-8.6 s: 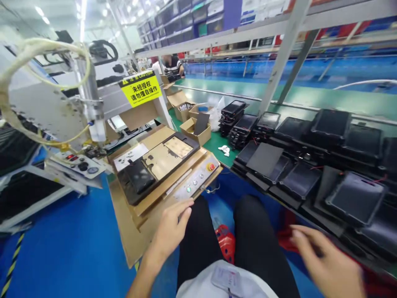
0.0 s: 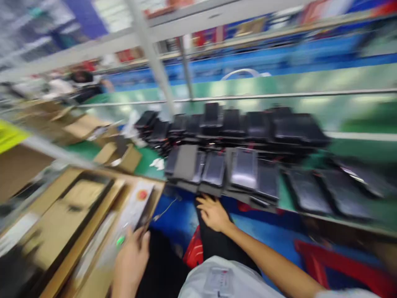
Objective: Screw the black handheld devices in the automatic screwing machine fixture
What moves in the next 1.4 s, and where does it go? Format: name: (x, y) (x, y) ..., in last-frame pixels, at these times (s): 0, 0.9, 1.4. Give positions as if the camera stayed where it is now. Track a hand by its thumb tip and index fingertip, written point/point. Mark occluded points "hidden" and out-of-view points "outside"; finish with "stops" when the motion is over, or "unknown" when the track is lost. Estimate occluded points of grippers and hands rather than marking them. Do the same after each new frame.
left hand: (148, 233)/(147, 227) (165, 283)/(154, 264) (180, 278)/(162, 262)

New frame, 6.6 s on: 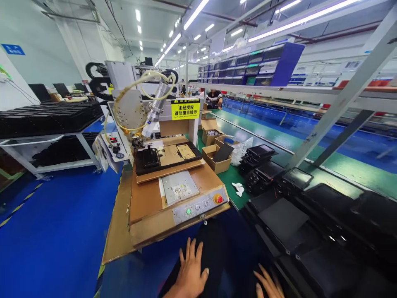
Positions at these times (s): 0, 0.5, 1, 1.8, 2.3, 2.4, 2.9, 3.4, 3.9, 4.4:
black handheld device: (148, 157) (148, 157) (148, 157) (148, 157) (148, 157) (152, 182) (153, 184) (197, 190) (236, 221) (232, 234)
dark gray foam sheet: (283, 218) (283, 218) (283, 218) (283, 218) (283, 218) (283, 218) (283, 218) (283, 218) (284, 216) (294, 235)
left hand: (205, 272)/(201, 242) (199, 261)/(199, 245) (203, 281)/(209, 275) (182, 242)/(188, 238) (152, 194)/(143, 179) (152, 196)/(144, 180) (152, 200)/(147, 183) (215, 226)/(208, 193) (256, 249)/(248, 212) (251, 262)/(244, 220)

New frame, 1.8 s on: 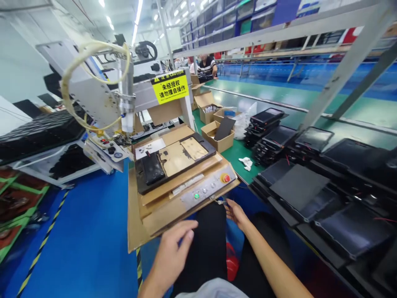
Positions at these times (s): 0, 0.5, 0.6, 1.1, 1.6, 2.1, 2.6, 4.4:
black handheld device: (153, 168) (153, 168) (150, 175) (151, 177) (232, 180) (289, 209) (292, 225) outside
dark gray foam sheet: (299, 185) (299, 185) (299, 185) (299, 185) (299, 185) (299, 184) (315, 208) hidden
left hand: (191, 232)/(197, 226) (155, 189)/(143, 176) (156, 190)/(145, 176) (154, 196)/(146, 180) (221, 214)/(209, 179) (269, 233)/(257, 192) (265, 249)/(253, 202) (317, 233)/(322, 224)
right hand: (229, 202)/(226, 201) (159, 173)/(161, 167) (154, 168)/(159, 165) (155, 166)/(154, 164) (260, 197)/(247, 174) (308, 183)/(330, 189) (330, 204)/(340, 219) outside/(340, 272)

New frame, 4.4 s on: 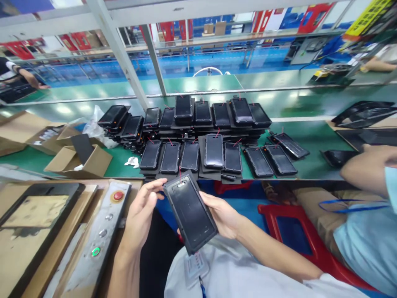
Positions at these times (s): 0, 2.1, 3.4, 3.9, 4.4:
black handheld device: (189, 211) (308, 125) (302, 120) (308, 121) (317, 123)
right hand: (198, 194)/(183, 195) (317, 124)/(311, 125) (314, 109)/(312, 111) unknown

